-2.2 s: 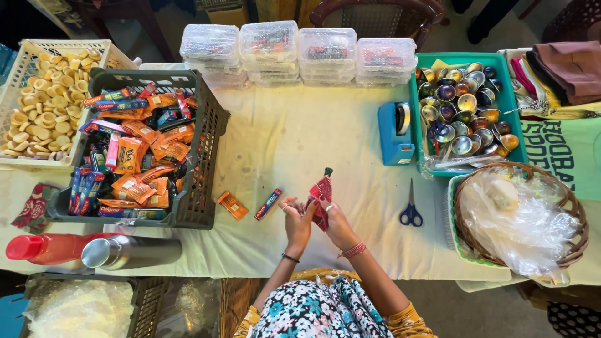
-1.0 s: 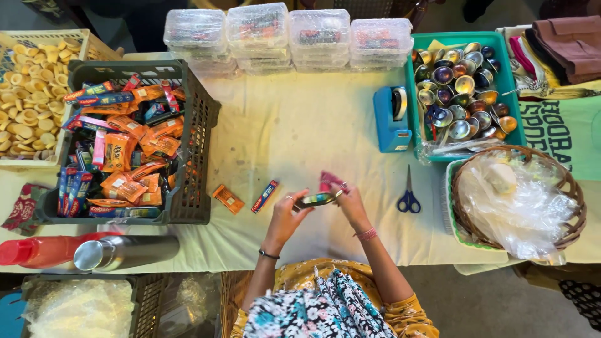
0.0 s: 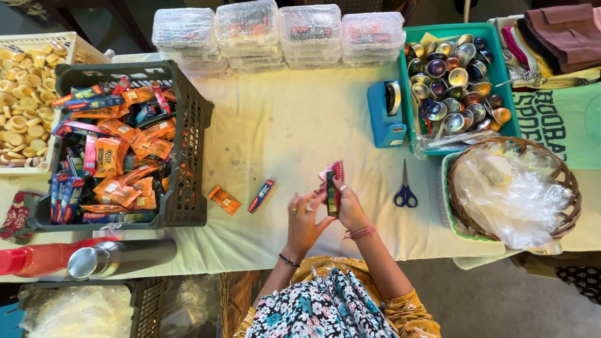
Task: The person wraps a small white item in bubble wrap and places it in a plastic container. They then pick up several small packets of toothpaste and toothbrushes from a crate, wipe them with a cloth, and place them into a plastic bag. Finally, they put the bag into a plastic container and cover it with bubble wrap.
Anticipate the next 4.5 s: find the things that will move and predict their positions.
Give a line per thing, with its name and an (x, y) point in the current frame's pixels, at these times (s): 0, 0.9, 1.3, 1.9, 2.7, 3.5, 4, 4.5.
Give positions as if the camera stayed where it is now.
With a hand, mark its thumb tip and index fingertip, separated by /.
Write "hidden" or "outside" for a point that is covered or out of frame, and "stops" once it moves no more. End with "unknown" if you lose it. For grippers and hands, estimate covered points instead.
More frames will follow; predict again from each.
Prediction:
small dark green bottle: (332, 194) (327, 188) (323, 186) (306, 198) (326, 198) (297, 187) (287, 186) (266, 188)
red patterned cloth: (333, 176) (332, 165) (329, 180) (313, 198) (337, 171) (333, 185) (368, 172) (367, 175)
left hand: (333, 218)/(323, 193) (330, 208)/(323, 192) (326, 209)/(326, 197) (326, 213)/(299, 173) (327, 212)/(323, 213) (301, 202)/(306, 204) (285, 197)/(292, 208) (265, 197)/(279, 204)
right hand: (337, 179)/(324, 178) (344, 174)/(331, 167) (333, 180)/(318, 177) (308, 203)/(304, 209) (336, 177)/(332, 172) (343, 187)/(333, 195) (377, 175)/(364, 171) (375, 178)/(366, 174)

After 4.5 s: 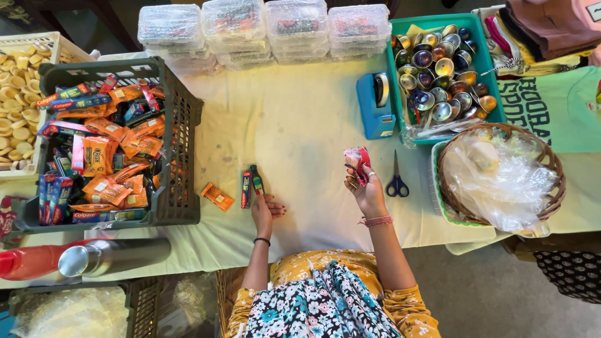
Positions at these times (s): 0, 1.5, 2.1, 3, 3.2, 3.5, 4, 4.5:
red patterned cloth: (357, 163) (393, 171) stops
small clear plastic bag: hidden hidden hidden (456, 167) (418, 157) (373, 160) (308, 170) (288, 170)
small white rounded lump: (485, 156) (485, 156) (485, 156) (487, 148) (486, 147) (483, 145) (470, 153) (470, 153)
left hand: (257, 192)/(272, 198) (260, 238)/(267, 240) (366, 193)/(365, 192) (443, 152)/(439, 155) (403, 149)/(404, 150) (350, 160)/(350, 164) (283, 172)/(274, 168) (278, 178)/(279, 178)
right hand: (365, 166)/(356, 163) (301, 212)/(301, 188) (461, 174)/(462, 166) (480, 164)/(491, 146) (478, 162)/(489, 145) (462, 149)/(472, 143) (323, 169)/(323, 168) (303, 178)/(302, 176)

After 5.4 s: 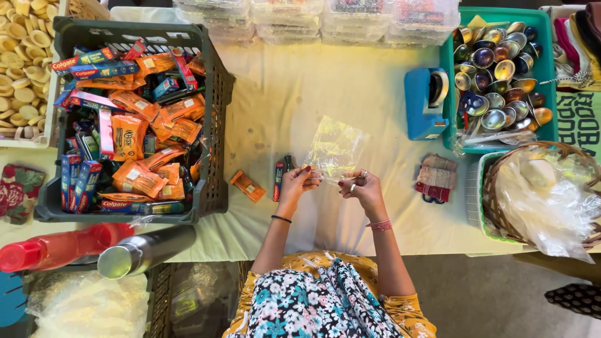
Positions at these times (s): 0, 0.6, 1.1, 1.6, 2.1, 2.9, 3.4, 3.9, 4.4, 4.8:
small dark green bottle: (289, 165) (289, 165) (288, 169) (287, 172) (357, 169) (332, 176) (289, 180) (293, 169) (319, 190) (320, 191)
small Colgate toothpaste box: (278, 181) (278, 181) (278, 181) (278, 181) (278, 181) (278, 181) (311, 175) (341, 169) (376, 160) (372, 155)
small clear plastic bag: (334, 150) (327, 162) (307, 166) (265, 161) (297, 164) (319, 196) (298, 165) (304, 156) (331, 183) (329, 186)
left hand: (308, 168)/(315, 171) (300, 168)/(308, 168) (294, 162)/(297, 161) (259, 158)/(264, 159) (297, 169)/(297, 167) (332, 189)/(336, 188) (289, 156)/(294, 152) (296, 142)/(304, 138) (336, 169)/(340, 169) (338, 180)/(346, 172)
right hand: (343, 181)/(346, 177) (342, 187)/(341, 186) (351, 181)/(349, 182) (288, 187)/(285, 167) (352, 172)/(376, 153) (345, 165)/(352, 156) (310, 157)/(308, 146) (348, 178)/(340, 160) (387, 152)/(400, 146) (384, 150)/(400, 147)

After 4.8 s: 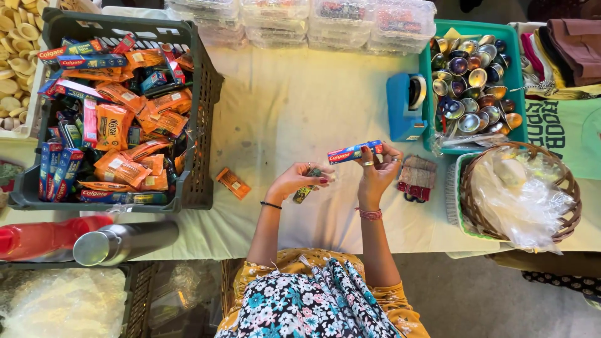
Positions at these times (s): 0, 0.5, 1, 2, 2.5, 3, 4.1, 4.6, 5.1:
small dark green bottle: (305, 189) (305, 190) (304, 194) (313, 173) (301, 168) (299, 188) (300, 181) (300, 186) (300, 180)
small Colgate toothpaste box: (355, 152) (347, 163) (336, 171) (326, 175) (312, 166) (308, 186) (310, 182) (310, 190) (311, 180)
small orange packet: (234, 183) (234, 183) (234, 183) (234, 183) (234, 183) (234, 183) (330, 165) (330, 181) (324, 186)
small clear plastic bag: (314, 185) (313, 186) (316, 186) (327, 170) (308, 164) (306, 184) (309, 182) (313, 188) (317, 178)
left hand: (323, 179)/(331, 171) (322, 177)/(328, 173) (321, 169)/(326, 173) (325, 177)/(325, 170) (312, 167)/(313, 158) (313, 187)/(311, 180) (315, 188)/(314, 178) (313, 191)/(315, 183) (310, 174)/(314, 168)
right hand: (366, 148)/(381, 146) (354, 155)/(368, 148) (341, 158)/(352, 150) (334, 164)/(357, 143) (328, 178)/(336, 167) (236, 222)/(219, 200) (345, 166)/(342, 153) (340, 173)/(340, 166) (337, 175)/(338, 169)

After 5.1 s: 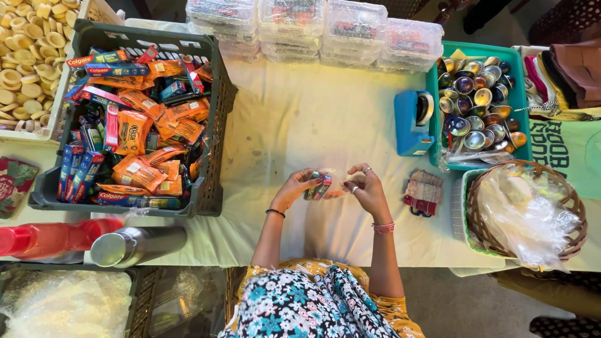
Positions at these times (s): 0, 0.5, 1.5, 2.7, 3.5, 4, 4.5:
small orange packet: (335, 192) (340, 193) (334, 206) stops
small clear plastic bag: (328, 185) (329, 187) (327, 197) stops
left hand: (321, 180)/(325, 174) (313, 170)/(319, 175) (284, 180)/(291, 177) (197, 305)/(182, 303) (214, 274)/(211, 272) (181, 286)/(178, 263) (202, 293)/(200, 288)
right hand: (347, 183)/(349, 176) (347, 179)/(346, 175) (366, 191)/(362, 187) (366, 194)/(363, 191) (359, 208)/(359, 204) (355, 208)/(353, 203) (353, 212)/(350, 206)

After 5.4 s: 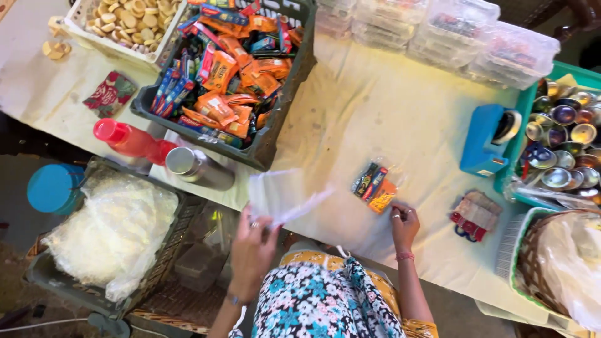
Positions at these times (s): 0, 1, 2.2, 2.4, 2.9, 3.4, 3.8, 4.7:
small dark green bottle: (365, 180) (365, 180) (365, 180) (365, 180) (365, 180) (365, 180) (364, 178) (390, 165)
small Colgate toothpaste box: (375, 184) (375, 184) (375, 184) (375, 184) (375, 184) (375, 184) (371, 185) (390, 174)
small clear plastic bag: (377, 186) (377, 186) (377, 186) (377, 186) (377, 186) (377, 186) (373, 186) (390, 177)
clear plastic hinged container: (282, 195) (293, 167) stops
clear plastic hinged container: hidden hidden (252, 233) (315, 166) (390, 170) (363, 156) (332, 147) (362, 166)
left hand: (278, 227)/(271, 221) (243, 223)/(216, 223) (230, 249)/(230, 237) (314, 197)/(318, 181) (396, 184)/(404, 177) (338, 144)/(347, 149) (310, 141)/(317, 144) (343, 156)/(346, 164)
right hand: (397, 208)/(395, 204) (407, 199)/(405, 196) (295, 196)/(290, 168) (340, 162)/(326, 161) (408, 189)/(408, 172) (407, 166)/(389, 158) (381, 166)/(396, 160) (420, 157)/(416, 167)

